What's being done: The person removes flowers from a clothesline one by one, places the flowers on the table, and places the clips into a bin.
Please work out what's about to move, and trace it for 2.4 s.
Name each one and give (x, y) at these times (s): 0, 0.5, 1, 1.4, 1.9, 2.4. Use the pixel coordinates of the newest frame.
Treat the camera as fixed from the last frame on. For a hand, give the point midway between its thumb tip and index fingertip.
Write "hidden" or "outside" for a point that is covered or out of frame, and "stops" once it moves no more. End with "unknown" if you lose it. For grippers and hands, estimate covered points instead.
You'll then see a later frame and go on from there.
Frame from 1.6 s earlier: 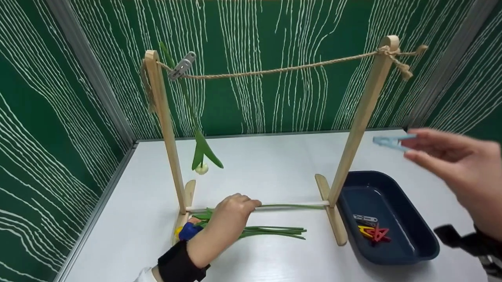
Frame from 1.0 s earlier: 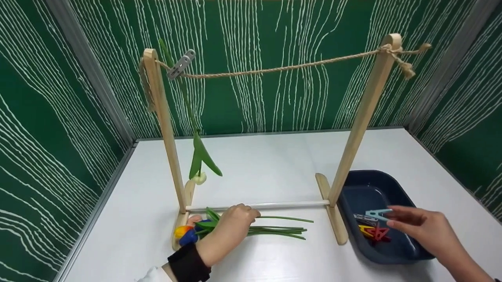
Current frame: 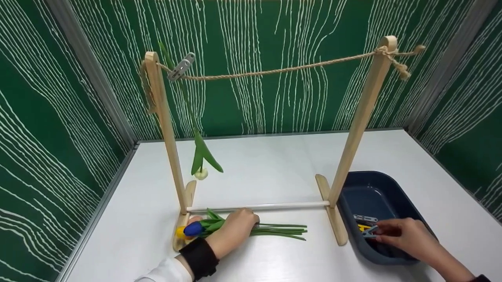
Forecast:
light blue clothespin: (372, 232) (371, 232) (369, 234) (371, 244) stops
left hand: (264, 222) (261, 222) (263, 201) (226, 150) (203, 111) unknown
right hand: (383, 231) (383, 230) (383, 231) (372, 215) (334, 165) unknown

